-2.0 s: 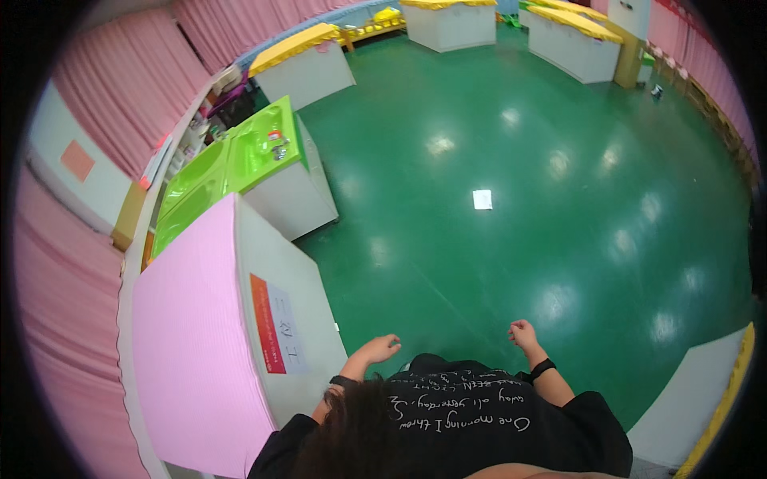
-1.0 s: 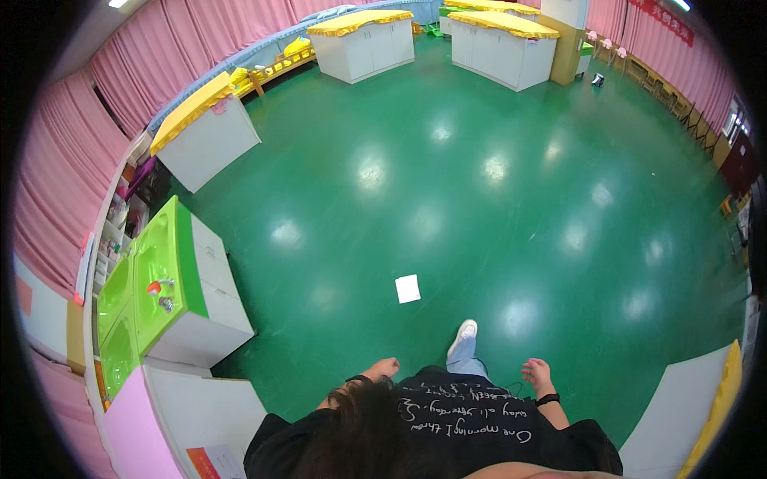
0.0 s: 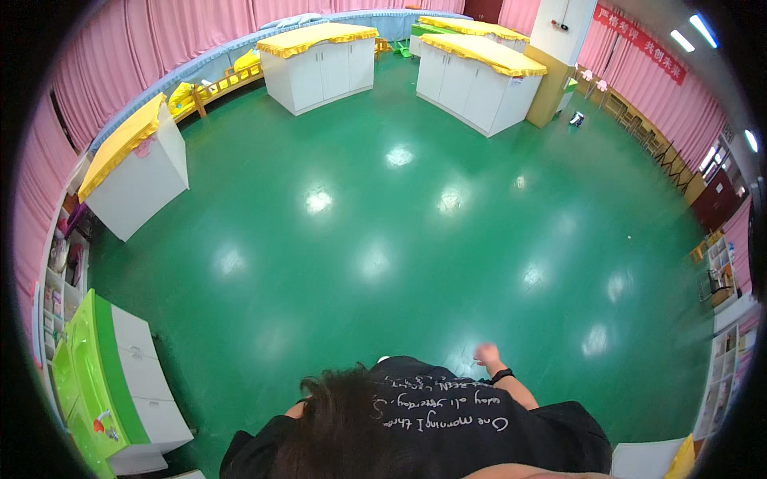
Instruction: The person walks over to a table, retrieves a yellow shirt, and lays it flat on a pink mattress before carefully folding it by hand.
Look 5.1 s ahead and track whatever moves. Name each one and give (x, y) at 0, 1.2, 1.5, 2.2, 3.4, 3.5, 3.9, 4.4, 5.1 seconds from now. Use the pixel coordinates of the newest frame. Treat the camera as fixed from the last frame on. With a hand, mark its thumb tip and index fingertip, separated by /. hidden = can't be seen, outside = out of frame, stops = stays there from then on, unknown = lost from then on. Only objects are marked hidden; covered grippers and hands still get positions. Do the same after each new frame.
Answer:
left hand: (319, 404)/(318, 404) (312, 227)/(311, 232) (309, 180)/(306, 183) (322, 119)/(322, 123) (322, 73)/(323, 76) (318, 70)/(319, 71) (298, 59)/(296, 61) (301, 51)/(300, 53) (313, 44)/(314, 45)
right hand: (477, 348)/(476, 347) (405, 176)/(407, 180) (398, 142)/(399, 145) (390, 108)/(391, 111) (374, 63)/(375, 65) (366, 60)/(366, 61) (341, 47)/(342, 49) (340, 43)/(338, 44) (328, 38)/(325, 40)

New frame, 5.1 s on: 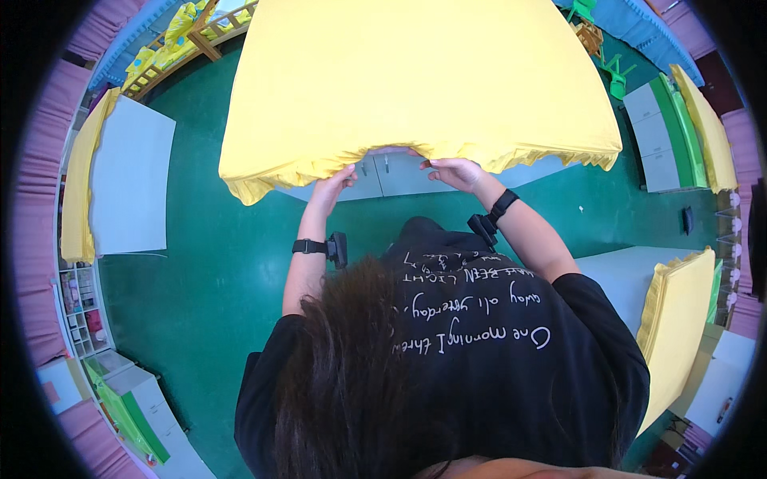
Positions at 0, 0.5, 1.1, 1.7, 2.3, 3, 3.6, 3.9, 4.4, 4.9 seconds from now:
left hand: (348, 163)/(351, 166) (365, 185)/(366, 194) (409, 221)/(412, 224) (569, 313)/(566, 315) (608, 338)/(603, 340) (630, 376)/(628, 370) (642, 397)/(641, 396) (638, 413)/(636, 411) (632, 431)/(627, 429) (623, 442)/(617, 440)
right hand: (434, 160)/(420, 151) (409, 183)/(411, 193) (523, 249)/(514, 243) (583, 417)/(583, 409) (575, 437)/(575, 430) (594, 458)/(594, 453) (616, 457)/(616, 452) (614, 459)/(613, 454) (617, 455)/(617, 448) (623, 449)/(625, 442)

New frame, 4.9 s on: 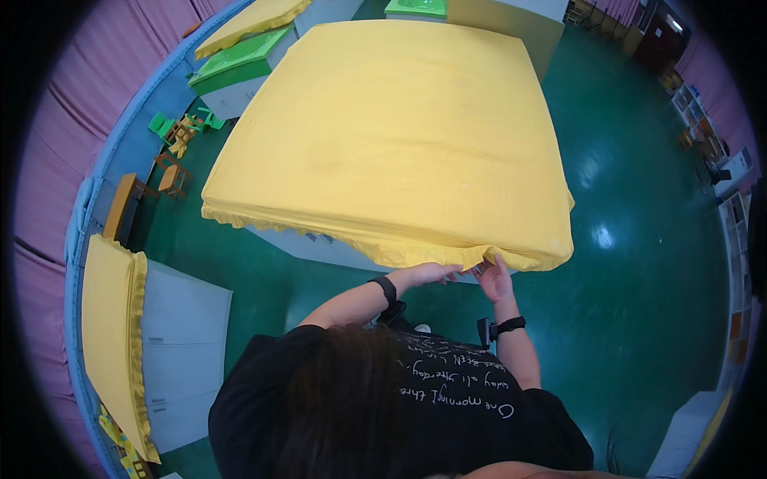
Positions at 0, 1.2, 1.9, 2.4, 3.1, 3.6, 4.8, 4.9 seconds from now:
left hand: (460, 267)/(463, 273) (212, 359)/(214, 356) (169, 249)/(171, 246) (170, 208)/(173, 207) (144, 225)/(146, 225) (153, 232)/(155, 232) (140, 190)/(143, 192) (138, 188)/(142, 191)
right hand: (499, 256)/(487, 248) (226, 255)/(227, 272) (168, 209)/(171, 221) (169, 167)/(170, 176) (179, 131)/(179, 135) (164, 139)/(164, 143) (169, 161)/(173, 161) (170, 163)/(173, 164)

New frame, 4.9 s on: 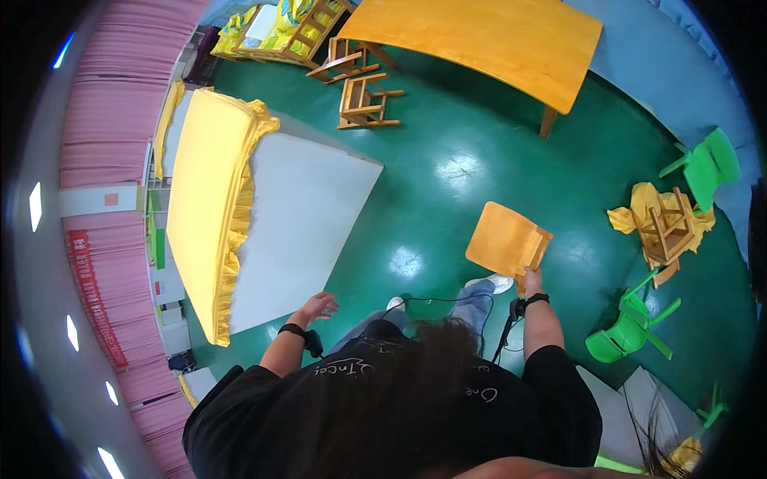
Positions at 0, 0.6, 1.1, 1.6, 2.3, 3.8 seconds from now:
small wooden chair: (509, 243) (506, 242) (517, 226) (504, 144) (462, 102) (482, 99)
left hand: (333, 296)/(337, 297) (336, 285)/(341, 285) (331, 202)/(336, 204) (328, 157)/(334, 158) (348, 129)/(352, 132) (355, 115)/(359, 119)
right hand: (527, 267)/(531, 264) (527, 262)/(529, 261) (518, 216)/(523, 219) (487, 134)/(490, 139) (438, 77)/(438, 77) (422, 43)/(428, 37)

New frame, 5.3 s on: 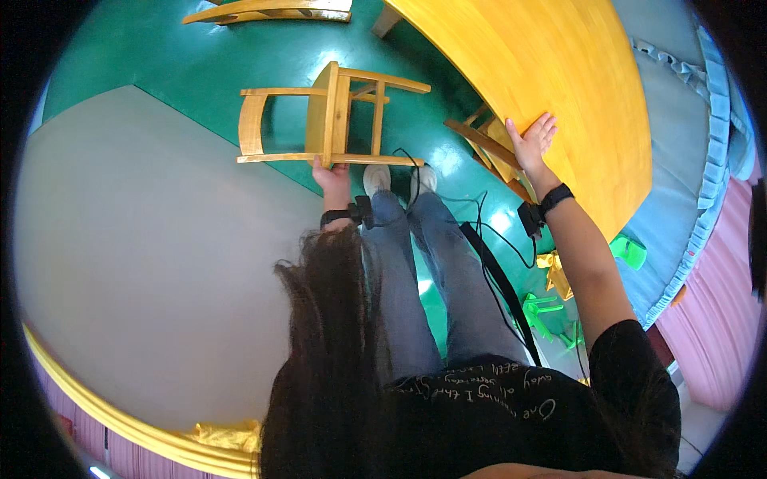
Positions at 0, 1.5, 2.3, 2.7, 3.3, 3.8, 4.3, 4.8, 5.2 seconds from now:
small wooden chair: (328, 115) (380, 199) (366, 189) (345, 173) (362, 180) (386, 207) (366, 251) (364, 229) (333, 164)
left hand: (315, 154)/(326, 145) (267, 196)/(256, 188) (316, 233)/(314, 231) (299, 217)/(297, 216) (295, 268)/(290, 261) (302, 341)/(291, 325) (277, 400)/(257, 378) (284, 323)/(275, 315) (308, 193)/(298, 193)

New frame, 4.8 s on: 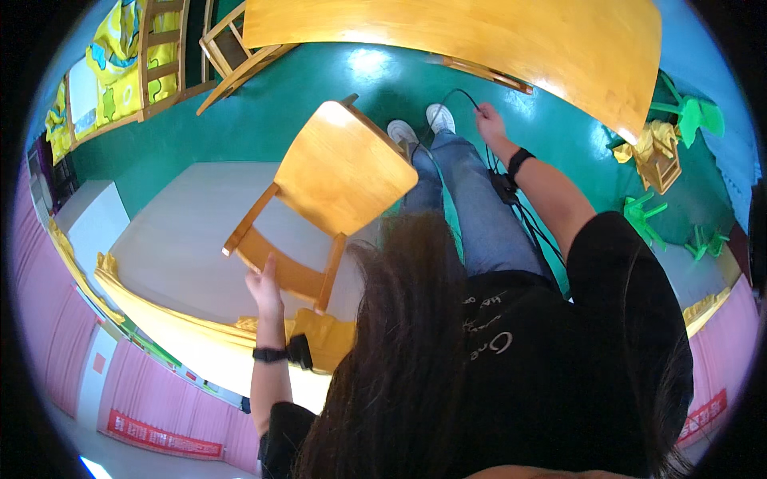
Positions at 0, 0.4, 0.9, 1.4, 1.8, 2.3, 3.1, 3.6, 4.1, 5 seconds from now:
small wooden chair: (333, 186) (325, 151) (348, 87) (364, 79) (356, 67) (368, 44) stops
small wooden chair: (238, 56) (238, 56) (238, 56) (238, 56) (238, 56) (238, 56) (238, 56) (238, 56) (235, 69) (209, 52)
left hand: (270, 257)/(269, 255) (297, 181)/(296, 184) (319, 112)/(319, 118) (351, 78)/(353, 83) (324, 51)/(344, 52) (345, 62)/(359, 69) (238, 152)/(246, 149) (200, 131)/(206, 133) (205, 123)/(213, 120) (189, 99)/(196, 98)
right hand: (470, 112)/(471, 110) (494, 172)/(494, 171) (489, 184)/(488, 182) (499, 192)/(498, 190) (496, 193)/(495, 192) (498, 171)/(496, 168) (419, 129)/(437, 107) (273, 53)/(276, 28) (274, 13)/outside (272, 24)/outside

